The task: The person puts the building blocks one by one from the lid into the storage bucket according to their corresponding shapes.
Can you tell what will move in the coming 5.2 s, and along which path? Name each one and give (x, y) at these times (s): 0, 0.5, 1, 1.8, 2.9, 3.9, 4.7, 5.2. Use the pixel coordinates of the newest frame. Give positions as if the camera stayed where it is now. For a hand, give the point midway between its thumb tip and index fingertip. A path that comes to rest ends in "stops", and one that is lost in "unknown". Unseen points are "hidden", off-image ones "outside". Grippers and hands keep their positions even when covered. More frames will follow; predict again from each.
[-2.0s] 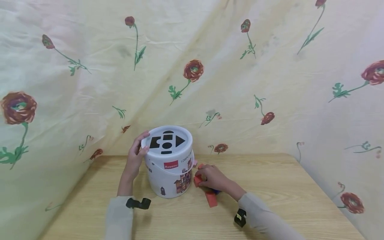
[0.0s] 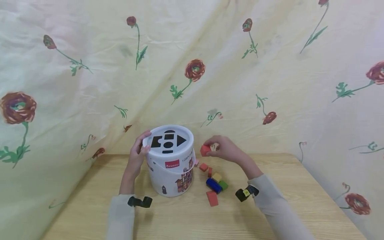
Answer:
red cube block: (205, 151) (202, 133) (193, 127) (178, 128) (170, 134) hidden hidden hidden
right hand: (211, 151) (209, 133) (199, 128) (182, 129) (175, 134) (175, 134) (178, 131) (190, 132)

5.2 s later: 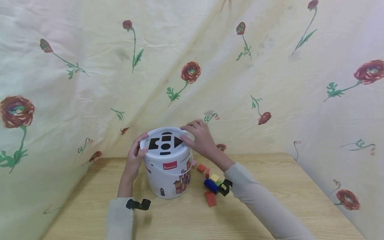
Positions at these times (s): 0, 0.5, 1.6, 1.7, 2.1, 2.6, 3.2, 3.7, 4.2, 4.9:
right hand: (187, 133) (207, 144) (218, 175) (218, 178) (219, 190) (218, 199) (215, 200) (215, 200) (216, 201) (216, 205)

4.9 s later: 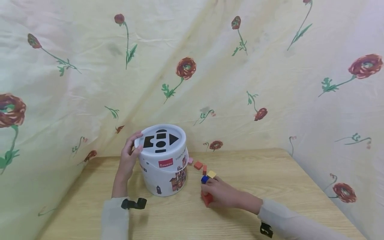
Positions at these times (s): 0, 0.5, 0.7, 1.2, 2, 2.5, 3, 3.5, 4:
red triangular block: (207, 199) (206, 200) (206, 200) (207, 198) (205, 186) (201, 167) (198, 145) (190, 133) (181, 133)
right hand: (213, 202) (210, 202) (211, 202) (211, 200) (210, 187) (204, 166) (202, 144) (196, 131) (186, 131)

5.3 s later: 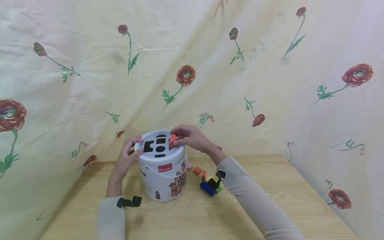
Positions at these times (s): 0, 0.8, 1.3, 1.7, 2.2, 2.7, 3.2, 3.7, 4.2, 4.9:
right hand: (178, 138) (176, 139) (176, 138) (177, 140) (176, 140) (177, 141) (177, 140) (181, 139) (195, 141) (192, 161)

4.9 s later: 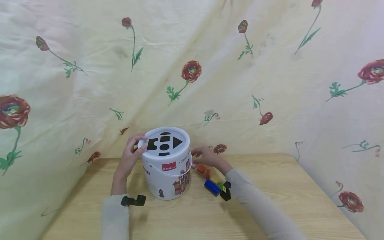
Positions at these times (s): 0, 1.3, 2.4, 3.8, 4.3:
right hand: (196, 159) (196, 167) (195, 167) (195, 168) (198, 165)

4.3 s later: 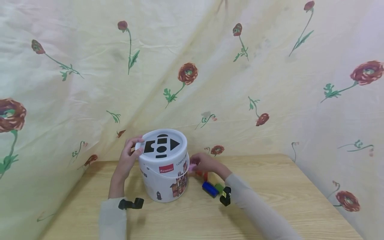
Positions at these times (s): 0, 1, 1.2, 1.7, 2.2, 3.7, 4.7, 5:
pink semicircular block: (193, 167) (196, 134) (191, 129) (174, 130) (166, 132) (162, 134) hidden hidden
right hand: (196, 167) (200, 133) (194, 130) (177, 130) (169, 132) (167, 133) (168, 132) (172, 126)

